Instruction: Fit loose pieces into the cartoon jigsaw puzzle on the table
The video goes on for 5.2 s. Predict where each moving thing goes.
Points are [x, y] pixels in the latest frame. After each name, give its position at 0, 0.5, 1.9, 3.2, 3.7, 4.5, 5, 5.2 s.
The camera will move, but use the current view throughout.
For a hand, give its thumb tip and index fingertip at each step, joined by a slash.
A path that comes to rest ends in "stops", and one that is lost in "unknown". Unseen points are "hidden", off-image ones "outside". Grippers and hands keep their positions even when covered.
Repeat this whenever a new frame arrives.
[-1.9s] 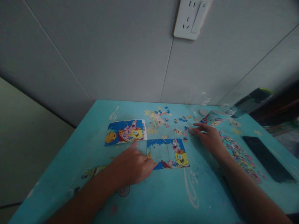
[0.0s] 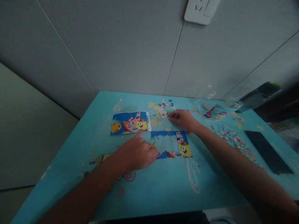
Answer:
small pink puzzle piece: [168, 116] [174, 119] [179, 144] [177, 147] [179, 142] [178, 140] [182, 132] [184, 131]
right hand: [170, 119]/[168, 117] [177, 120]/[176, 122] [181, 146]/[180, 149] [180, 147]/[178, 149] [184, 141]/[181, 142] [183, 138]/[180, 142] [187, 133]/[183, 136] [188, 131]/[184, 133]

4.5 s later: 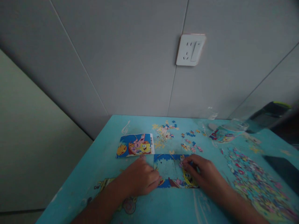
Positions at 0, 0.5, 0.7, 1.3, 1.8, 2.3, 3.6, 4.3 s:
small pink puzzle piece: [182, 164] [186, 156] [188, 154] [180, 154] hidden hidden hidden hidden
small pink and blue puzzle piece: hidden hidden hidden hidden hidden [175, 140] [179, 164] [179, 163]
right hand: [186, 163]/[184, 167] [190, 157]/[187, 160] [192, 155]/[189, 157] [184, 154]/[182, 156] [173, 135]/[172, 130] [176, 141]/[177, 142] [181, 166]/[179, 164] [182, 164]/[180, 164]

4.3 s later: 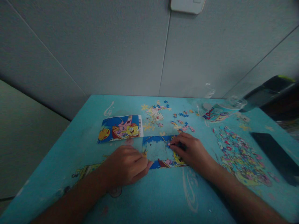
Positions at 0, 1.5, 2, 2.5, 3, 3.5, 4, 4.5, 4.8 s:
small pink and blue puzzle piece: [170, 144] [170, 143] [174, 140] [170, 142] [172, 140] [170, 142] stops
right hand: [172, 146]/[171, 146] [173, 146]/[170, 143] [178, 139]/[173, 139] [173, 145]/[170, 142] [176, 141]/[172, 140] [174, 144]/[170, 141] stops

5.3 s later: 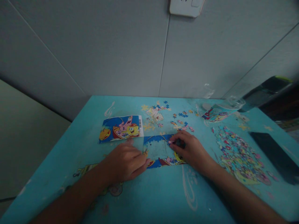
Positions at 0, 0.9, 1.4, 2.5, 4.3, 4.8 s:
small pink and blue puzzle piece: [170, 142] [169, 152] [173, 146] [180, 129] hidden hidden
left hand: [147, 160]/[138, 167] [147, 160]/[138, 165] [147, 160]/[139, 165] [149, 164]/[138, 171] [145, 185]/[140, 185] [150, 184]/[139, 184]
right hand: [172, 145]/[171, 142] [173, 152]/[170, 154] [177, 147]/[169, 144] [185, 130]/[183, 128] unknown

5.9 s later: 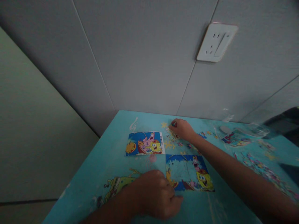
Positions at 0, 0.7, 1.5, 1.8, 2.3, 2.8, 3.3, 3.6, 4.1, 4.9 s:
small blue puzzle piece: hidden [173, 126] [173, 165] [173, 166] [171, 164] stops
left hand: [177, 198]/[164, 203] [176, 194]/[164, 198] [167, 171]/[163, 174] [164, 167]/[163, 163] [164, 169]/[164, 166] [164, 168]/[163, 167] [164, 168]/[163, 166] [164, 168]/[163, 165] [165, 168]/[164, 165] [164, 169]/[166, 164]
right hand: [171, 126]/[172, 125] [174, 127]/[174, 127] [177, 169]/[175, 166] [177, 169]/[174, 167] [174, 167]/[171, 164] stops

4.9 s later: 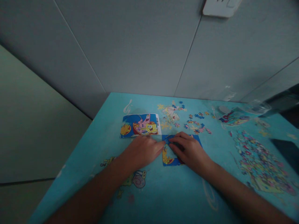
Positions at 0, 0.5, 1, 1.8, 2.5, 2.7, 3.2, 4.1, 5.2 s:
small blue puzzle piece: [168, 142] [168, 142] [168, 142] [168, 142] [168, 141] [168, 141] [169, 142] [173, 140] [169, 148]

